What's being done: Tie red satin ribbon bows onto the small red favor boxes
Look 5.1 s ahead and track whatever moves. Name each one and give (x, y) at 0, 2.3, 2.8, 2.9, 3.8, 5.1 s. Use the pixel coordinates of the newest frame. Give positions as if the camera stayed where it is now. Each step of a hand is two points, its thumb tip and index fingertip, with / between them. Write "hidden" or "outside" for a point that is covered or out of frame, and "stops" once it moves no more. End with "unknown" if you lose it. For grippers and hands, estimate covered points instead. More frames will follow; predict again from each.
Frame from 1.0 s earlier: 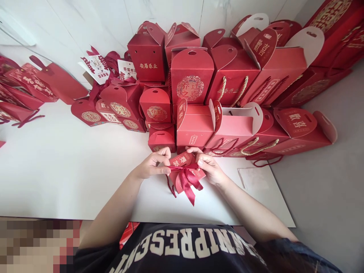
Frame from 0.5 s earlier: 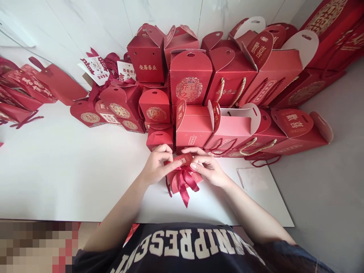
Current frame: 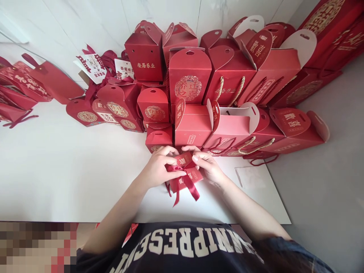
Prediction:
small red favor box with tied satin bow: (183, 172) (175, 171) (172, 171) (172, 171) (171, 170) (175, 172)
left hand: (185, 172)/(175, 173) (161, 162)/(156, 169) (166, 159)/(150, 170) (168, 161)/(149, 169) (171, 165)/(149, 169) (168, 170)/(157, 175)
right hand: (191, 158)/(196, 171) outside/(175, 255) (180, 181)/(182, 189) (187, 180)/(181, 181) (187, 175)/(192, 172) (199, 181)/(199, 180)

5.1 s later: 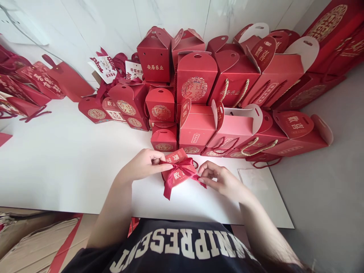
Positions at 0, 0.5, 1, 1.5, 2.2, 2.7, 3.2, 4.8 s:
left hand: (172, 165)/(160, 170) (169, 162)/(162, 169) (167, 164)/(157, 169) (169, 162)/(164, 165) (166, 183)/(159, 194) (163, 188)/(155, 190) (182, 164)/(181, 164) (171, 165)/(166, 170)
right hand: (201, 178)/(201, 177) (187, 165)/(192, 167) (187, 162)/(194, 168) (187, 161)/(195, 167) (185, 157)/(195, 168) (183, 154)/(195, 163) (184, 159)/(193, 164) (196, 174)/(202, 177)

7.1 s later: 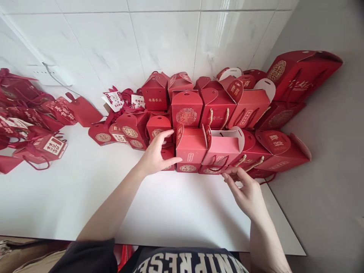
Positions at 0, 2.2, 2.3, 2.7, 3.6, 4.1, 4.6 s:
red satin ribbon: hidden hidden hidden hidden (177, 175) (256, 172) (215, 180)
second red satin ribbon: hidden hidden hidden hidden (130, 177) (139, 175) (134, 170)
right hand: (225, 176)/(225, 178) (211, 180)/(211, 183) (211, 180)/(211, 183) (211, 180)/(210, 183) (182, 190)/(184, 184) (300, 179)/(302, 178) (229, 176)/(232, 165)

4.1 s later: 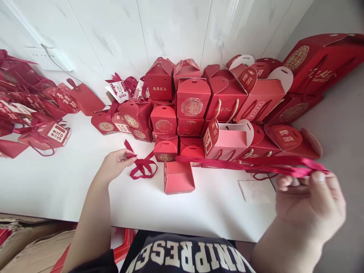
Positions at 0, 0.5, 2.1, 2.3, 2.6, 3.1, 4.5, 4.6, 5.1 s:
red satin ribbon: (262, 166) (220, 171) (201, 188) (213, 182) (208, 190) (200, 193) (206, 187) (203, 185) (201, 188)
left hand: (138, 158)/(135, 157) (204, 174)/(208, 164) (182, 194)/(174, 198) (169, 183)/(163, 191) (198, 201)/(194, 207) (165, 193)/(158, 200) (193, 175)/(186, 177) (191, 175)/(185, 177) (193, 181)/(185, 176)
right hand: (308, 174)/(311, 173) (235, 168)/(240, 157) (225, 179)/(221, 173) (258, 183)/(255, 175) (222, 205)/(210, 185) (242, 188)/(241, 185) (202, 165)/(208, 177) (199, 166)/(205, 178) (191, 169)/(197, 181)

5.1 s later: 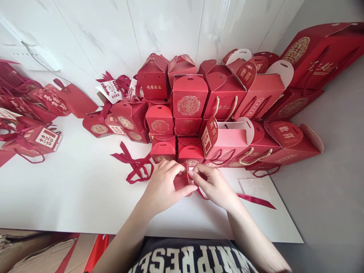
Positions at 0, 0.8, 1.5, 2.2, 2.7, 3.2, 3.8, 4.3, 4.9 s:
small red favor box with rounded flaps: (182, 180) (175, 183) (170, 184) (171, 186) (176, 181) stops
red satin ribbon: (202, 191) (169, 169) (159, 175) (158, 177) (174, 178) (175, 177) (175, 178) (177, 174) (176, 173)
left hand: (193, 184)/(184, 178) (166, 183)/(159, 169) (159, 178)/(158, 172) (154, 176)/(155, 187) (156, 173)/(157, 180) (124, 176)/(121, 180) (125, 183)/(126, 195) (148, 180)/(152, 189) (135, 167)/(140, 165)
right hand: (190, 172)/(197, 183) (174, 170)/(170, 166) (169, 175)/(163, 171) (165, 176)/(161, 173) (185, 169)/(183, 170) (207, 180)/(204, 180) (199, 192)/(197, 180) (199, 181)/(198, 195) (213, 173)/(215, 183)

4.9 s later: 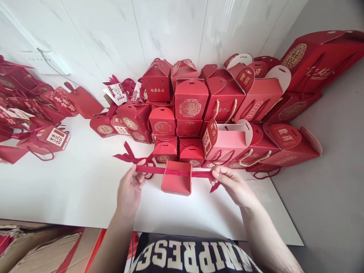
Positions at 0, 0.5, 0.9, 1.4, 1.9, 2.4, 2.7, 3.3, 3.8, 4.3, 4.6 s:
red satin ribbon: (177, 172) (175, 168) (180, 124) (188, 134) (186, 129) (190, 128) (193, 128) (185, 143) (176, 144) stops
left hand: (138, 166)/(144, 164) (158, 126)/(163, 130) (174, 124)/(163, 148) (177, 120)/(164, 142) (189, 133)/(188, 102) (189, 128)/(191, 128) (194, 145)/(186, 126) (186, 180)/(170, 149) (181, 176)/(178, 159) (181, 172)/(182, 178) (180, 171)/(180, 182)
right hand: (212, 173)/(215, 183) (207, 148)/(209, 159) (192, 136)/(188, 131) (189, 126)/(190, 127) (186, 125)/(191, 126) (191, 121)/(197, 122) (192, 119)/(200, 111) (179, 131)/(190, 116) (175, 126)/(184, 108) (181, 123)/(182, 103) (179, 127)/(183, 105)

